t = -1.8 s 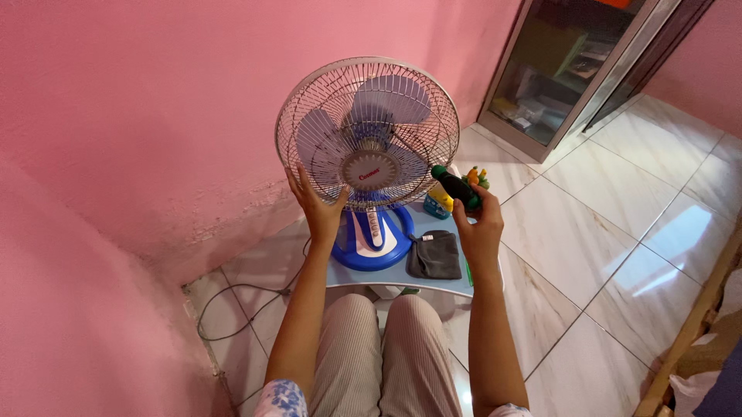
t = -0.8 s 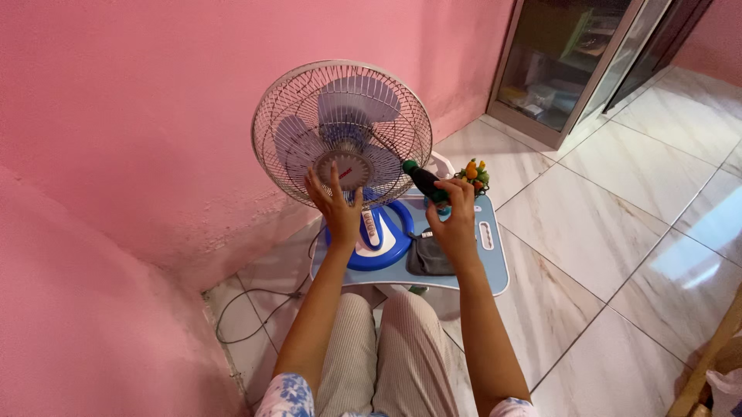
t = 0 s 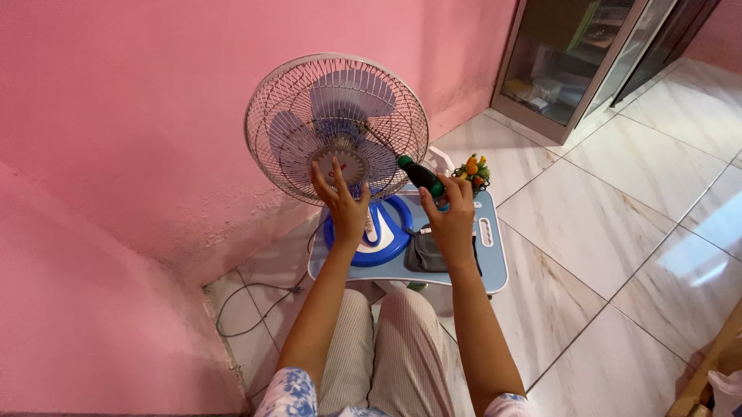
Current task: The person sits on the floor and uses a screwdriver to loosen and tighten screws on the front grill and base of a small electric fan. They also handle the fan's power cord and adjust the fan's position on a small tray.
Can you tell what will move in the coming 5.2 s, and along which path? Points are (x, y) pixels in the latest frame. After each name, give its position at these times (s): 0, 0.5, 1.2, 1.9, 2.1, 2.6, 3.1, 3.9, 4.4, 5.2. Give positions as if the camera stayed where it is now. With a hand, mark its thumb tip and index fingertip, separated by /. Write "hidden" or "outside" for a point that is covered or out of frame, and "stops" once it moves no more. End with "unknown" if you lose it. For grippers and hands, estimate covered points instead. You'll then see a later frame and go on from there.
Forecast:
green and black screwdriver: (414, 171) (413, 172) (413, 173) (415, 174) (414, 173) (412, 172) (413, 173) (411, 172) (412, 174) (430, 186)
right hand: (421, 190)/(437, 174) (419, 191)/(434, 175) (420, 191)/(434, 172) (422, 193)/(434, 174) (422, 198)/(430, 176) (421, 189)/(424, 176) (423, 191)/(439, 172) (417, 190)/(437, 170) (423, 188)/(435, 199) (434, 199)/(451, 181)

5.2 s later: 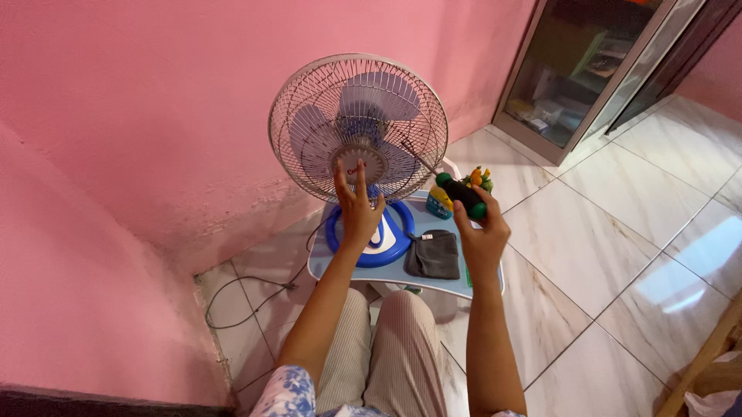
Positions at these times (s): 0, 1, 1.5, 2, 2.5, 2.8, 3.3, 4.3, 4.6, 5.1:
green and black screwdriver: (453, 190) (468, 190) (414, 154) (357, 143) (327, 135) (301, 117) (287, 86) (303, 88) (303, 99) (312, 113)
left hand: (381, 193)/(360, 161) (374, 209)/(364, 189) (313, 189)/(299, 172) (294, 175)/(279, 159) (296, 172)/(278, 153) (293, 170)/(273, 152) (293, 172)/(274, 153) (291, 168)/(267, 146) (303, 164)/(276, 132) (303, 161)/(277, 130)
right hand: (457, 203)/(474, 187) (473, 215)/(506, 198) (421, 175)/(456, 150) (361, 161)/(387, 134) (330, 148)/(348, 126) (299, 126)/(316, 102) (273, 95)/(287, 72) (283, 100)/(312, 83) (290, 112)/(301, 82) (302, 125)/(314, 99)

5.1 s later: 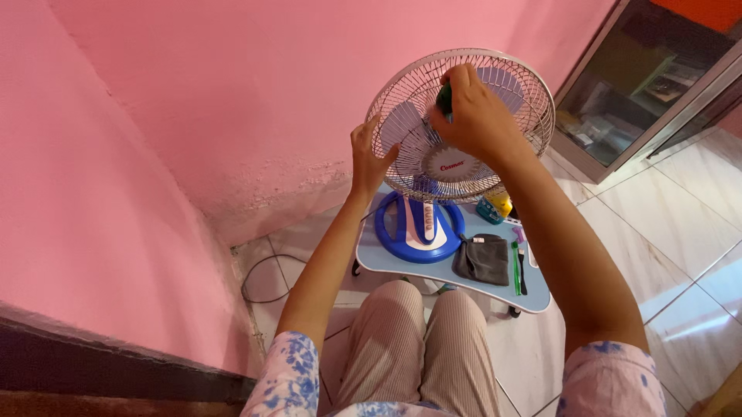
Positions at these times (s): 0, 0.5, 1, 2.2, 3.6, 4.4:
green and black screwdriver: (445, 100) (445, 101) (443, 103) (438, 113) stops
right hand: (433, 111)/(451, 85) (427, 109)/(434, 90) (427, 113)/(449, 89) (439, 115)/(448, 99) (425, 126)/(444, 105) (423, 124)/(430, 96)

